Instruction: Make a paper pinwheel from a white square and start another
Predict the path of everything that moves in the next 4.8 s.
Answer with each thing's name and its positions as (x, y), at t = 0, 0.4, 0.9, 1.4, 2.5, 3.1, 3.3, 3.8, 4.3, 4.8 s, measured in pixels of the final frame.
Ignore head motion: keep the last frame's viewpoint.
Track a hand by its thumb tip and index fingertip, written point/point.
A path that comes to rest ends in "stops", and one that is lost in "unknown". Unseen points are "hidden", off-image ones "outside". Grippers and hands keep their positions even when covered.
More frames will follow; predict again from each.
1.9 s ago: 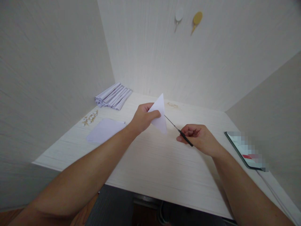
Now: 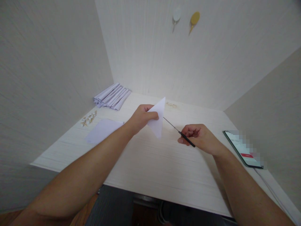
white paper pinwheel sheet: (158, 117) (157, 123) (157, 127) (156, 130) (158, 127) (162, 123) (161, 122) (159, 123) (157, 120) (164, 123)
black-handled scissors: (180, 133) (181, 136) (183, 140) (183, 141) (183, 134) (194, 126) (190, 123) stops
left hand: (158, 118)/(157, 118) (159, 123)/(158, 122) (158, 128)/(158, 127) (159, 130)/(158, 129) (160, 128)/(158, 126) (162, 123)/(161, 125) (161, 122)/(161, 124) (157, 120)/(156, 124) (157, 117)/(154, 122) (162, 118)/(157, 110)
right hand: (176, 143)/(183, 141) (180, 148)/(187, 144) (184, 152)/(190, 147) (184, 154)/(190, 149) (182, 141)/(188, 137) (192, 128)/(196, 131) (194, 125)/(195, 128) (160, 134)/(163, 123) (162, 130)/(163, 125) (170, 124)/(171, 124)

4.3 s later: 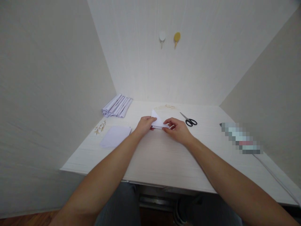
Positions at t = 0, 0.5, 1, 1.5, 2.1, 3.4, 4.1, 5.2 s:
white paper pinwheel sheet: (158, 121) (164, 122) (164, 122) (162, 127) (161, 129) (160, 126) (159, 125) (147, 121)
left hand: (158, 118)/(156, 123) (161, 118)/(156, 112) (160, 122)/(157, 112) (160, 126)/(159, 123) (161, 128)/(158, 129) (159, 124)/(157, 126) (157, 124)/(155, 125) (145, 119)/(146, 121)
right hand: (163, 129)/(164, 125) (169, 122)/(170, 122) (170, 121)/(172, 121) (168, 124)/(170, 123) (165, 126)/(168, 124) (169, 123)/(168, 121) (171, 124)/(170, 123) (139, 106)/(138, 105)

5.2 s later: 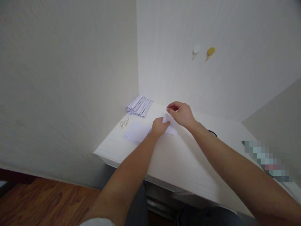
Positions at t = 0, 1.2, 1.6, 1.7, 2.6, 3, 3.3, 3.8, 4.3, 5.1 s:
white paper pinwheel sheet: (169, 125) (115, 141) (116, 141) (115, 141) (117, 143) (117, 142) (116, 142) (116, 143) (116, 143) (121, 143)
left hand: (168, 123)/(168, 124) (113, 138)/(115, 139) (113, 138)/(115, 138) (113, 138)/(115, 139) (116, 140)/(116, 140) (115, 140)/(115, 141) (114, 140)/(115, 141) (114, 140)/(115, 141) (114, 140)/(115, 141) (121, 140)/(121, 141)
right hand: (168, 110)/(166, 109) (121, 122)/(121, 121) (120, 121)/(121, 119) (119, 121)/(120, 117) (136, 118)/(138, 116) (126, 117)/(128, 114) (124, 116)/(126, 113) (123, 117)/(125, 115) (129, 120)/(131, 116) (133, 119)/(134, 120)

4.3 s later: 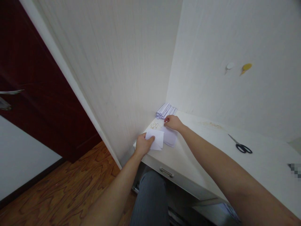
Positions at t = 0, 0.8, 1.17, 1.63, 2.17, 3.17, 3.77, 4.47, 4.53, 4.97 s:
white paper pinwheel sheet: (155, 139) (159, 141) (227, 138) (291, 112) (270, 122) (279, 120) (285, 121) (298, 123) (297, 123) outside
left hand: (154, 137)/(154, 138) (160, 138)/(159, 139) (228, 135)/(221, 134) (288, 105)/(280, 90) (278, 112)/(278, 115) (284, 107)/(280, 109) outside/(296, 108) outside outside outside
right hand: (162, 123)/(163, 120) (169, 122)/(168, 123) (243, 130)/(238, 132) outside (278, 115)/(274, 119) unknown

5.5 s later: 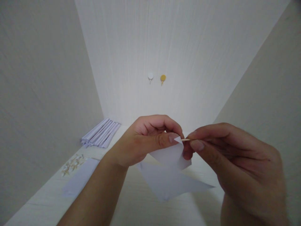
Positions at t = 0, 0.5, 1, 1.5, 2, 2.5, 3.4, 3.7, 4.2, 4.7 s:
white paper pinwheel sheet: (172, 169) (173, 167) (171, 158) (171, 158) (169, 153) (176, 158) (171, 156) (170, 161) (170, 153) (172, 149)
small wooden toothpick pin: (185, 139) (185, 139) (184, 135) (184, 134) (182, 134) (187, 129) (183, 134) (182, 137) (183, 133) (180, 133)
left hand: (182, 137)/(184, 139) (183, 134)/(184, 139) (183, 131)/(181, 135) (184, 129)/(180, 136) (181, 130)/(180, 134) (180, 130)/(176, 132) (179, 134)/(175, 138) (180, 138)/(174, 141) (172, 130)/(171, 130) (171, 131)/(174, 133)
right hand: (190, 145)/(189, 140) (189, 145)/(189, 140) (188, 144)/(188, 137) (188, 139)/(187, 137) (186, 137)/(183, 134) (190, 131)/(189, 128) (184, 136)/(184, 135) (184, 138)/(184, 137) (186, 133)/(187, 132) (183, 134)/(182, 133)

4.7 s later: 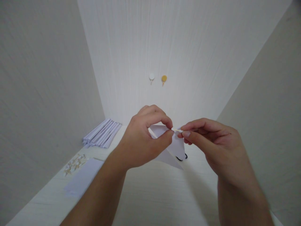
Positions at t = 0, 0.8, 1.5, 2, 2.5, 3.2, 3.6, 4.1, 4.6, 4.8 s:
white paper pinwheel sheet: (172, 148) (167, 146) (172, 132) (172, 139) (173, 146) (170, 152) (169, 156) (168, 152) stops
small wooden toothpick pin: (179, 131) (173, 132) (188, 120) (183, 123) (181, 125) (179, 129) stops
left hand: (171, 130)/(173, 131) (174, 133)/(177, 133) (164, 125)/(163, 116) (171, 123)/(173, 123) (175, 125)/(176, 127) (175, 127)/(174, 133) (176, 128)/(174, 135) (175, 129)/(168, 124) (173, 128)/(175, 128) (172, 129)/(175, 129)
right hand: (182, 132)/(181, 131) (177, 133)/(181, 132) (191, 124)/(193, 118) (186, 127)/(187, 123) (186, 130)/(186, 125) (185, 134)/(186, 132) (184, 134)/(184, 134) stops

